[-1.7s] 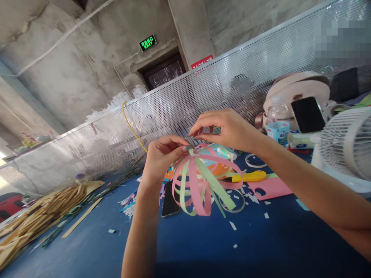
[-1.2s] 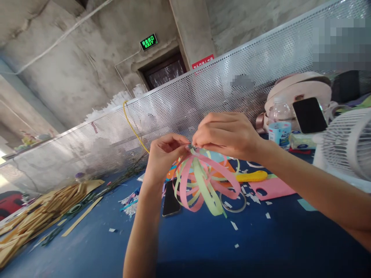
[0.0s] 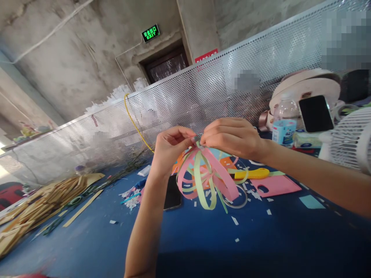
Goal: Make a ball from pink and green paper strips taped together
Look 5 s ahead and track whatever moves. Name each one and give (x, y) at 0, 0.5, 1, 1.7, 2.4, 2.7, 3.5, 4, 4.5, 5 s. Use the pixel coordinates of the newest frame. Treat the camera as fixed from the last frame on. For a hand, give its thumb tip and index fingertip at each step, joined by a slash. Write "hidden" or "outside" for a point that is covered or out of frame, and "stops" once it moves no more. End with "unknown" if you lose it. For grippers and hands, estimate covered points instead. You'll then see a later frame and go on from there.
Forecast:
left hand: (199, 139)/(196, 137) (199, 139)/(196, 137) (199, 138)/(197, 136) (198, 138)/(196, 137) (195, 138)/(194, 136) (194, 140)/(197, 133) (191, 143)/(195, 140) (193, 143)/(194, 141) stops
right hand: (209, 144)/(206, 149) (210, 143)/(208, 146) (209, 142)/(206, 149) (210, 144)/(206, 146) (226, 131)/(226, 133) (232, 122)/(227, 125) (217, 129)/(213, 130) (202, 144)/(203, 140) (199, 148)/(200, 140) (199, 148)/(202, 140)

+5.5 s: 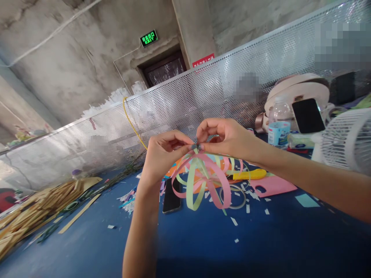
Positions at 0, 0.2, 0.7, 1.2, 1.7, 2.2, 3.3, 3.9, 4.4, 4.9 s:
pink and green paper strip ball: (206, 178) (205, 178) (207, 175) (203, 169) (187, 157) (183, 147) (186, 156) (191, 159) (194, 153) (193, 157)
yellow utility knife: (246, 175) (246, 175) (246, 175) (246, 175) (246, 172) (243, 173) (242, 174) (240, 187) (251, 243) (251, 238)
pink paper sheet with a hole: (271, 186) (271, 186) (271, 186) (271, 186) (271, 186) (271, 186) (271, 186) (271, 186) (271, 186) (283, 179)
left hand: (195, 147)/(194, 145) (194, 146)/(194, 144) (193, 146)/(192, 144) (192, 142)/(195, 138) (174, 137)/(174, 134) (181, 137)/(183, 136) (188, 150)/(189, 151) (192, 157)/(193, 158) (215, 154)/(215, 156) (261, 184)/(256, 180)
right hand: (199, 149)/(199, 141) (199, 148)/(197, 139) (213, 143)/(206, 140) unknown

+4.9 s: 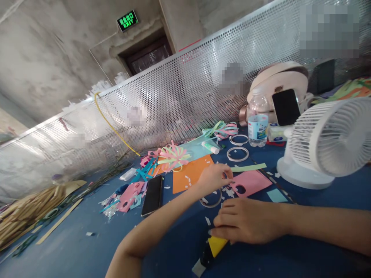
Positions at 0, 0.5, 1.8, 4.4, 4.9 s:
yellow utility knife: (216, 246) (215, 247) (216, 170) (235, 172) (235, 172)
pink paper sheet with a hole: (250, 182) (257, 188) (197, 195) (177, 182) (174, 185)
left hand: (236, 183)/(231, 180) (247, 190)/(240, 187) (194, 195)/(192, 190) (188, 190)/(188, 191) (187, 190)/(188, 190)
right hand: (226, 239)/(211, 233) (227, 239)/(210, 235) (226, 175)/(217, 167) unknown

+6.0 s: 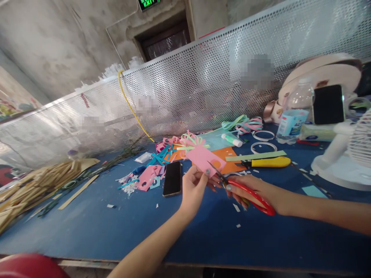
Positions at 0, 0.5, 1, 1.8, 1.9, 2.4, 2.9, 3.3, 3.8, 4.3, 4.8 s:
pink paper sheet with a hole: (205, 161) (204, 161) (204, 160) (207, 159) (207, 159) (208, 162) (208, 162) (199, 159) (193, 164) stops
red-handled scissors: (241, 188) (238, 188) (238, 188) (238, 188) (239, 189) (238, 189) (237, 189) (241, 187) (234, 191) (225, 187) (224, 187)
left hand: (212, 169)/(211, 173) (211, 169)/(210, 173) (212, 170)/(211, 174) (214, 171)/(213, 175) (213, 171)/(213, 175) (215, 172)/(214, 177) (217, 172)/(215, 177) (201, 162)/(201, 170) (202, 165)/(208, 185) (203, 167)/(211, 185) (203, 168)/(210, 186)

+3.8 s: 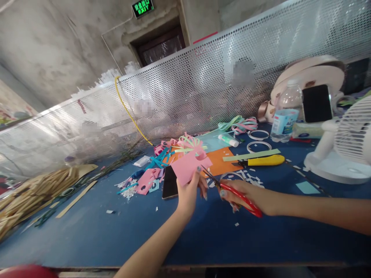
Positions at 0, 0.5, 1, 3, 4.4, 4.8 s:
pink paper sheet with a hole: (191, 166) (191, 168) (191, 169) (286, 154) (239, 159) (239, 159)
red-handled scissors: (230, 190) (223, 187) (221, 187) (265, 197) hidden (309, 180)
left hand: (199, 166)/(206, 186) (200, 168)/(208, 186) (200, 169)/(207, 187) (294, 151)/(292, 167) (214, 170)/(220, 173) (211, 173)/(216, 187)
right hand: (217, 196)/(223, 199) (209, 191)/(213, 193) (208, 191)/(212, 194) (269, 193)/(271, 192) unknown

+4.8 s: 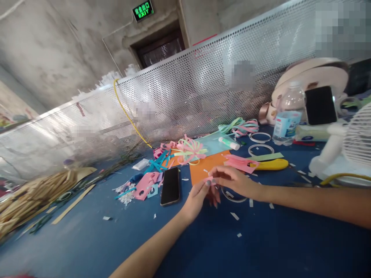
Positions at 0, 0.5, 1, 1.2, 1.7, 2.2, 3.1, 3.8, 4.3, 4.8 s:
pink and green paper strip ball: (191, 150) (191, 150) (191, 150) (191, 150) (191, 150) (191, 150) (191, 150) (194, 148) (195, 149) (197, 143)
small pink paper piece: (211, 181) (215, 185) (215, 186) (217, 187) (216, 187) (214, 181) (216, 180) (216, 183) (215, 183) (215, 177)
left hand: (212, 179)/(217, 194) (216, 185)/(217, 188) (218, 189)/(220, 181) (221, 192)/(221, 181) (222, 193)/(221, 181) (212, 180)/(211, 177) (186, 157)/(193, 156) (187, 142)/(187, 144) (187, 151)/(193, 150) (195, 143)/(197, 141)
right hand: (213, 180)/(212, 181) (217, 186)/(222, 189) (217, 186)/(224, 186) (219, 187)/(223, 186) (219, 187)/(221, 188) (221, 180)/(225, 183) (219, 177)/(221, 178) (219, 179)/(222, 181) (219, 180)/(221, 181) (219, 175)/(221, 175)

